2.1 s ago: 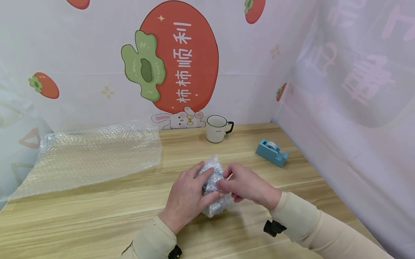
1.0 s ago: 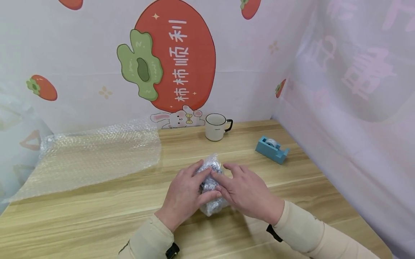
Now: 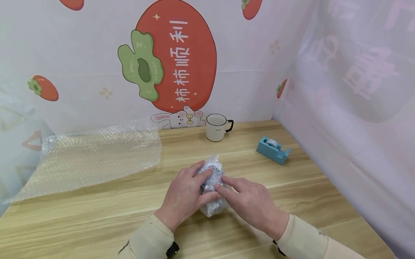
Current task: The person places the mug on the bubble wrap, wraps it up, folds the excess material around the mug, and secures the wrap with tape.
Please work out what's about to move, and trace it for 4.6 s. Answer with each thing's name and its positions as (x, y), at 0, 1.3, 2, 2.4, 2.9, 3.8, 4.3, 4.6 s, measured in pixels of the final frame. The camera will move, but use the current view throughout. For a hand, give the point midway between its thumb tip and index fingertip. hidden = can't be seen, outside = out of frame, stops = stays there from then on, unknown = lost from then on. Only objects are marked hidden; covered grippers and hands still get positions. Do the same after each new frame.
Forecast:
left hand: (214, 183) (215, 183) (213, 178) (215, 180) (217, 186) (216, 195) (214, 195) (205, 193)
right hand: (217, 192) (218, 193) (219, 193) (219, 193) (217, 193) (214, 199) (206, 197) (198, 193)

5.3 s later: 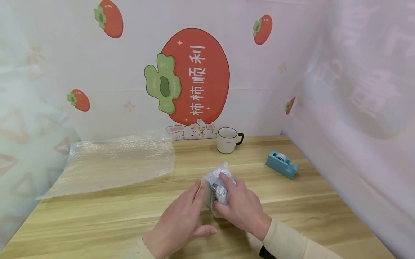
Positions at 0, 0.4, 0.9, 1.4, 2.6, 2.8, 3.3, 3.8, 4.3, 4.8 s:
bubble-wrapped mug bundle: (219, 190) (215, 183) (206, 161) (202, 144) (202, 140) (201, 140) (202, 141) (202, 143) stops
left hand: (208, 208) (203, 210) (199, 217) (197, 224) (193, 221) (189, 217) (163, 196) (140, 181) (132, 180) (131, 180)
right hand: (215, 188) (213, 177) (204, 155) (198, 140) (193, 141) (193, 142) (194, 140) (200, 141) (213, 163) (218, 173)

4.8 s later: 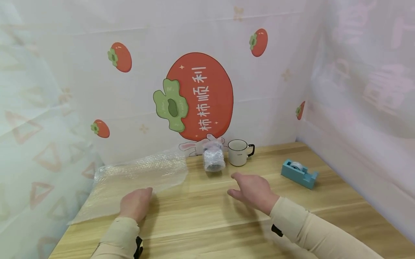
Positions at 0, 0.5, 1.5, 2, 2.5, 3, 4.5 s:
clear bubble wrap sheet: (137, 183) (133, 188) (132, 187) (149, 185) (171, 193) (191, 203) (216, 208)
left hand: (145, 198) (140, 195) (139, 190) (152, 195) (174, 204) (200, 218) (224, 234)
right hand: (228, 186) (229, 190) (228, 195) (229, 193) (233, 187) (248, 176) (270, 196)

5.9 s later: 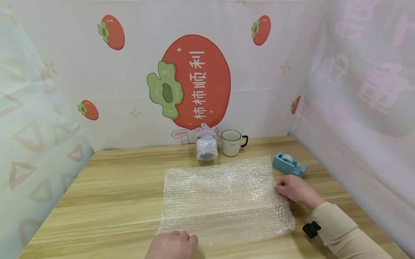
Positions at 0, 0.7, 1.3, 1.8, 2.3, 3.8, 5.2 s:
white mug with black handle: (231, 142) (231, 142) (231, 142) (231, 142) (232, 143) (233, 139) (226, 170)
right hand: (276, 193) (278, 174) (254, 143) (247, 138) (244, 141) (240, 145) (239, 181)

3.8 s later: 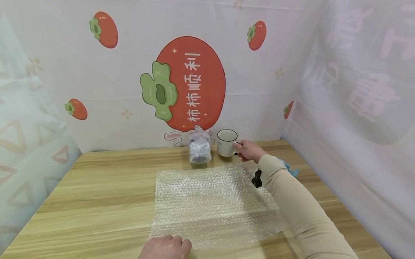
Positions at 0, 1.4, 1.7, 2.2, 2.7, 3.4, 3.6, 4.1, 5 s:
clear bubble wrap sheet: (213, 204) (213, 204) (213, 204) (213, 204) (213, 204) (213, 204) (212, 204) (213, 201) (217, 196)
white mug with black handle: (227, 142) (220, 174) (216, 182) (214, 192) stops
left hand: outside outside outside outside outside outside outside (150, 232) (171, 191)
right hand: (233, 149) (232, 185) (228, 193) (227, 203) stops

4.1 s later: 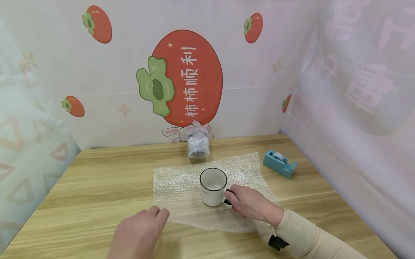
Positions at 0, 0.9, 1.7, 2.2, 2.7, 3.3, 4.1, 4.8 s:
clear bubble wrap sheet: (211, 196) (215, 190) (216, 189) (215, 189) (215, 189) (215, 190) (215, 190) (227, 192)
left hand: (149, 226) (168, 186) (180, 168) (184, 166) (191, 165) (203, 191) (207, 196) (202, 199)
right hand: (225, 199) (227, 198) (227, 194) (211, 189) (209, 192) (209, 191) (220, 184) (251, 168)

